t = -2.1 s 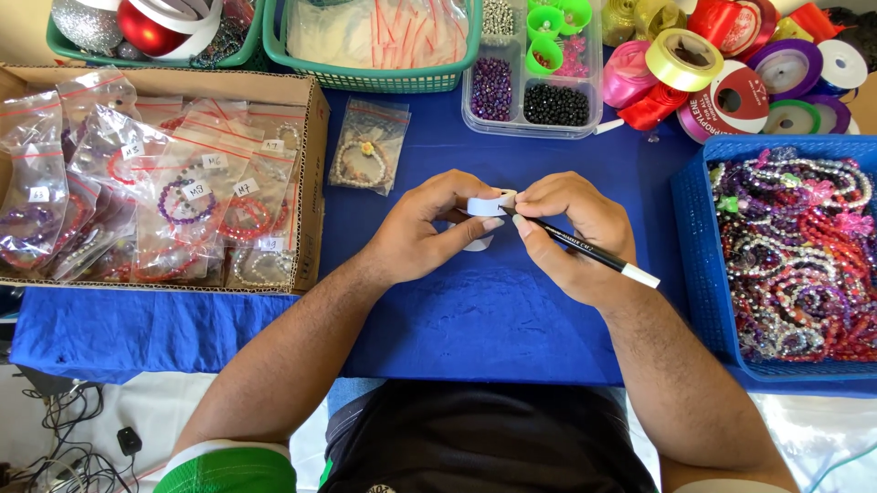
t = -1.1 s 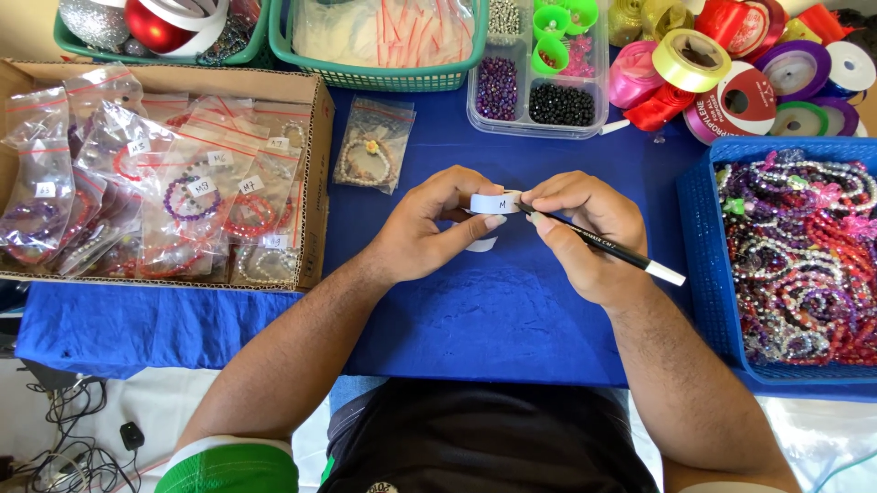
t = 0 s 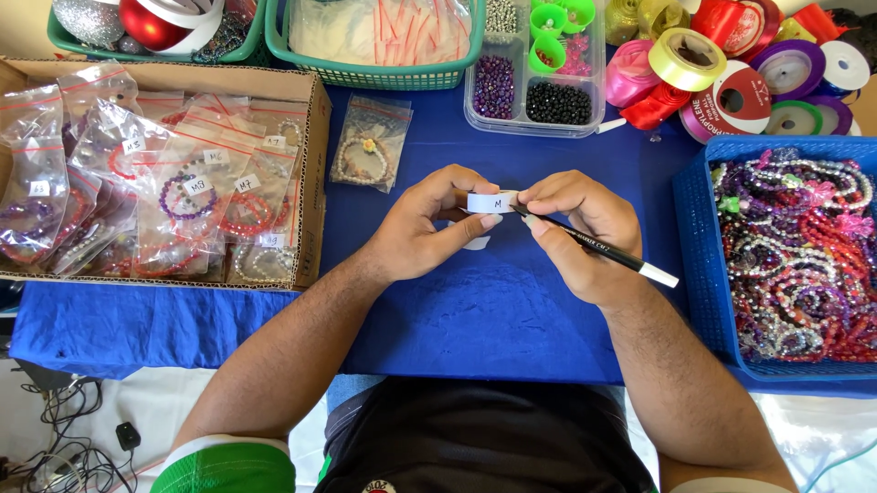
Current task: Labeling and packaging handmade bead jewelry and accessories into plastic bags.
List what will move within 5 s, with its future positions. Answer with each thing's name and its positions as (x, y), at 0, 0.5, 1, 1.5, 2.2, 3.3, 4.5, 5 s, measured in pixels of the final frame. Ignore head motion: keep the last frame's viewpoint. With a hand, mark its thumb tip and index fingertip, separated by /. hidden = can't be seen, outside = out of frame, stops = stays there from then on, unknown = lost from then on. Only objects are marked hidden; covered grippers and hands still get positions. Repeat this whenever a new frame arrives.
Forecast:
black marker with white end: (595, 244) (594, 246) (594, 250) (592, 245) (596, 247) (595, 247) (595, 247) (620, 236)
right hand: (535, 225)/(538, 212) (537, 224)/(536, 209) (537, 229)/(538, 206) (532, 222)/(533, 213) (541, 227)/(539, 209) (537, 226)/(538, 210) (535, 220)/(540, 211) (561, 199)/(568, 180)

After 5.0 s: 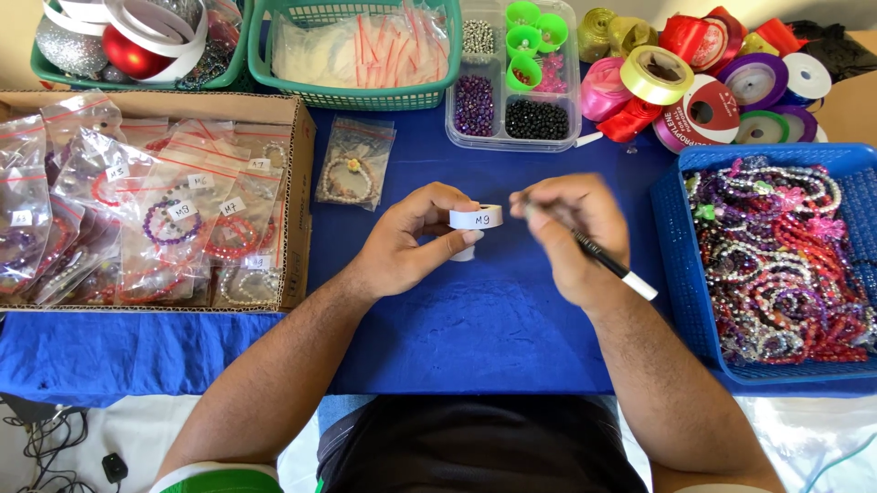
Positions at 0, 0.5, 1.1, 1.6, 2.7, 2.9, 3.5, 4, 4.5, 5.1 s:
white label tape roll: (474, 216) (459, 198) (461, 198) (466, 213) (475, 199) (472, 198) (473, 200) (461, 187) (466, 171) (464, 173)
black marker with white end: (592, 249) (554, 179) (553, 168) (567, 169) stops
bagged white bead bracelet with yellow flower: (354, 164) (354, 164) (354, 164) (354, 164) (354, 164) (354, 164) (354, 164) (354, 164) (354, 164) (368, 152)
small white M9 sticker: hidden hidden hidden (474, 215) (490, 211) (488, 208) (489, 200) (492, 201) (528, 172) (529, 172)
left hand: (468, 240)/(470, 213) (460, 217)/(455, 192) (457, 215)/(454, 190) (455, 220)/(460, 200) (469, 228)/(467, 202) (470, 229)/(469, 199) (470, 228)/(470, 201) (451, 205)/(451, 184) (466, 196)/(468, 181) (390, 175)/(364, 142)
right hand: (536, 215)/(541, 198) (573, 179)/(590, 156) (541, 182)/(554, 156) (479, 226)/(485, 193) (493, 217)/(503, 190) (488, 223)/(498, 193) (494, 212)/(503, 199) (499, 211)/(509, 202) (522, 194)/(542, 178) (521, 195)/(542, 179)

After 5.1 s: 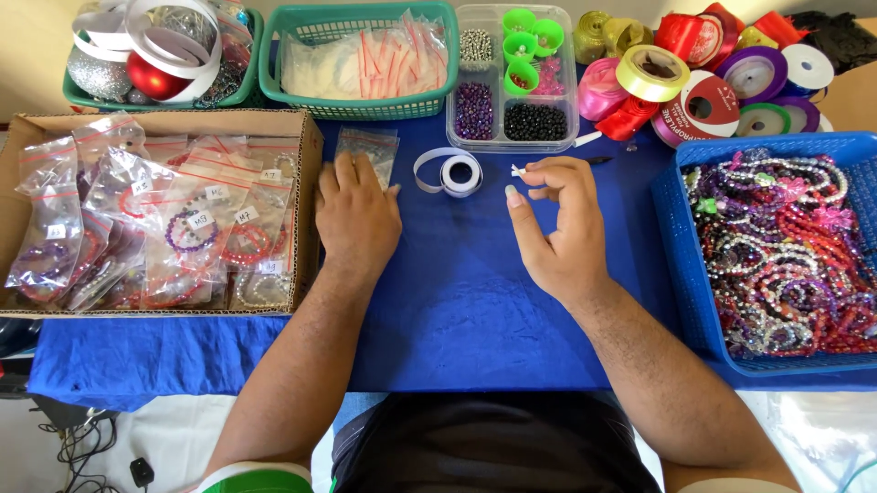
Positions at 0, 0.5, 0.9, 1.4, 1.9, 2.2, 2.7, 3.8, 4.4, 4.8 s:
bagged white bead bracelet with yellow flower: (366, 159) (403, 151) (466, 204) (476, 215) (478, 212) (478, 207) (482, 212) (166, 204) (188, 227) (188, 227)
small white M9 sticker: (518, 171) (508, 182) (480, 217) (479, 219) (480, 221) (479, 218) (482, 225) hidden (182, 230) (182, 230)
left hand: (388, 181)/(362, 150) (383, 157)/(379, 158) (441, 191)/(453, 187) (462, 226)/(478, 194) (469, 229)/(475, 192) (469, 225)/(472, 185) (468, 227)/(466, 195) (178, 227)/(140, 182) (375, 207)/(365, 165) (450, 211)/(451, 194)
right hand: (512, 194)/(531, 178) (507, 202)/(523, 189) (489, 219)/(496, 214) (484, 225)/(490, 215) (489, 220)/(508, 194) (498, 213)/(527, 178) (495, 221)/(529, 170) (498, 216)/(522, 175) (511, 202)/(529, 173) (540, 194)/(545, 178)

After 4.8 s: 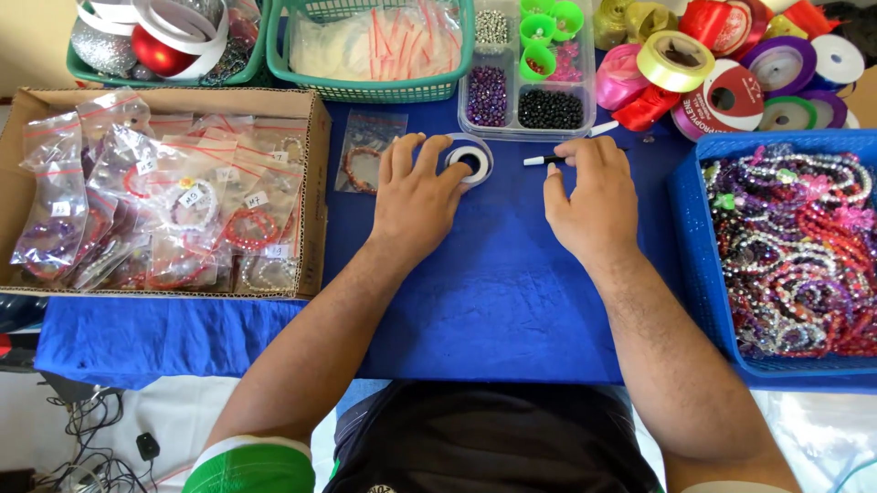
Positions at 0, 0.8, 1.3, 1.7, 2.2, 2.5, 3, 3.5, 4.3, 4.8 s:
white label tape roll: (467, 163) (485, 206) (485, 201) (476, 189) (485, 190) (484, 192) (487, 197) (491, 203) stops
black marker with white end: (565, 159) (565, 159) (565, 159) (565, 159) (570, 156) (569, 160) (569, 168) (589, 191) (585, 250) (570, 249)
left hand: (462, 187)/(465, 169) (484, 241)/(482, 204) (474, 227)/(477, 189) (468, 210)/(462, 183) (475, 213)/(469, 184) (475, 212)/(473, 184) (474, 218)/(479, 188) (473, 227)/(483, 193) stops
right hand: (556, 173)/(563, 156) (501, 221)/(502, 188) (504, 220)/(503, 186) (508, 209)/(512, 186) (563, 179)/(574, 153) (571, 184)/(584, 149) (571, 182)/(579, 164) (574, 143)/(592, 144) (527, 234)/(530, 216) (513, 227)/(525, 218)

